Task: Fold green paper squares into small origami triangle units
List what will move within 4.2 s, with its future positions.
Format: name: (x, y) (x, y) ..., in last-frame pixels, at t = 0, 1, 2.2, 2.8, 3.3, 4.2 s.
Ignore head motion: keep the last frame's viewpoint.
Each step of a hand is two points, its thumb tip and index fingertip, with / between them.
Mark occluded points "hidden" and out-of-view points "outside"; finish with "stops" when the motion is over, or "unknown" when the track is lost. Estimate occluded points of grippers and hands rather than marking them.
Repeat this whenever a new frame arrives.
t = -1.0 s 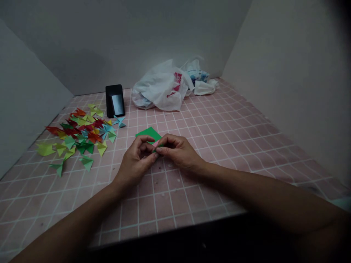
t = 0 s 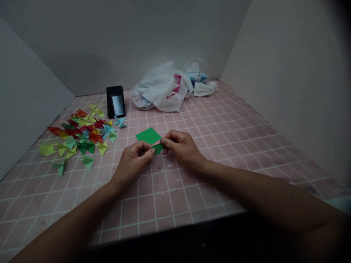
folded green origami paper: (157, 148) (156, 145) (155, 141) (152, 140) (152, 144) (153, 145)
left hand: (157, 150)/(151, 154) (154, 145)/(149, 150) (148, 139)/(147, 149) (140, 136)/(140, 145) (153, 148)/(153, 149) (153, 145)/(150, 149)
right hand: (158, 138)/(164, 144) (159, 144)/(161, 141) (159, 137)/(166, 141) (160, 136)/(167, 140) (157, 143)/(160, 147) (154, 147)/(160, 150)

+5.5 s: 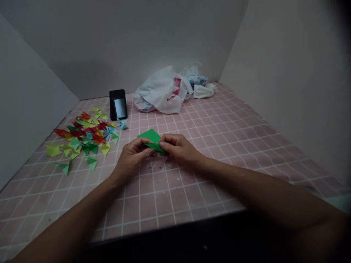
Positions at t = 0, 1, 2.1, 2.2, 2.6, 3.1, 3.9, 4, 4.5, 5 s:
left hand: (157, 149)/(152, 146) (152, 147)/(150, 151) (152, 149)/(155, 151) (153, 149)/(156, 152) (154, 151)/(157, 153) (155, 152)/(152, 143) (158, 151)/(155, 148) (157, 151)/(154, 147) (154, 150)/(153, 149) (147, 145)/(150, 149)

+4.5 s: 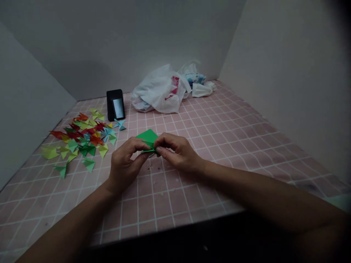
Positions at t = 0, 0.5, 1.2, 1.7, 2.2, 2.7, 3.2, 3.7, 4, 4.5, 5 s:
left hand: (152, 151)/(151, 150) (145, 146)/(148, 150) (152, 150)/(150, 151) (149, 149)/(149, 153) (152, 147)/(149, 144) (153, 149)/(148, 149) (154, 151)/(150, 153) (154, 149)/(147, 147) (154, 148)/(149, 150) (153, 146)/(150, 150) (150, 145)/(146, 149)
right hand: (156, 149)/(157, 152) (155, 148)/(156, 151) (155, 150)/(157, 147) (154, 152)/(154, 151) (155, 147)/(159, 148) (153, 149)/(158, 147) (154, 149)/(159, 148) (154, 149)/(160, 147) (154, 149)/(158, 145) (151, 151)/(156, 155) (152, 150)/(157, 150)

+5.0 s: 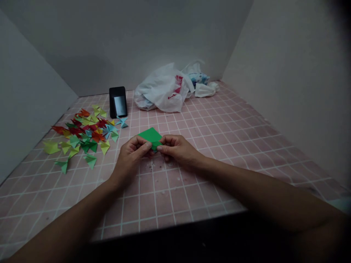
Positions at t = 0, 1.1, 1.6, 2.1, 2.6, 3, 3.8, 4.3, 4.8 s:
left hand: (153, 144)/(148, 147) (156, 146)/(152, 139) (158, 146)/(154, 145) (158, 147)/(154, 145) (159, 146)/(156, 145) (158, 148)/(154, 146) (158, 150)/(157, 147) (156, 147)/(154, 145) (157, 147)/(156, 142)
right hand: (155, 148)/(159, 149) (159, 138)/(165, 144) (158, 139)/(165, 145) (153, 151)/(155, 141) (155, 153)/(157, 143) (154, 152)/(158, 144) (155, 151)/(158, 145) stops

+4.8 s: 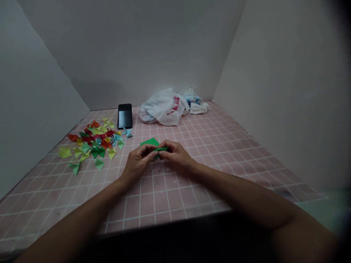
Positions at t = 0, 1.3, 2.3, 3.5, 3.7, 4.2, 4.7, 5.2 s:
left hand: (158, 153)/(157, 149) (157, 151)/(156, 153) (158, 153)/(156, 157) (155, 148)/(156, 153) (156, 148)/(157, 152) (157, 150)/(158, 149) (156, 151)/(154, 150) (157, 151)/(151, 148)

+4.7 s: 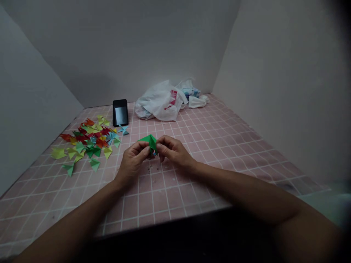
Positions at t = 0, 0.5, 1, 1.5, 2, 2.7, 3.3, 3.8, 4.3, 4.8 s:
right hand: (154, 147)/(157, 150) (155, 147)/(160, 148) (154, 148)/(157, 149) (154, 150)/(158, 151) (154, 150)/(158, 151) (155, 151)/(157, 153) (157, 151)/(157, 155) (157, 151)/(157, 156) (157, 153)/(155, 157) (158, 149)/(157, 154)

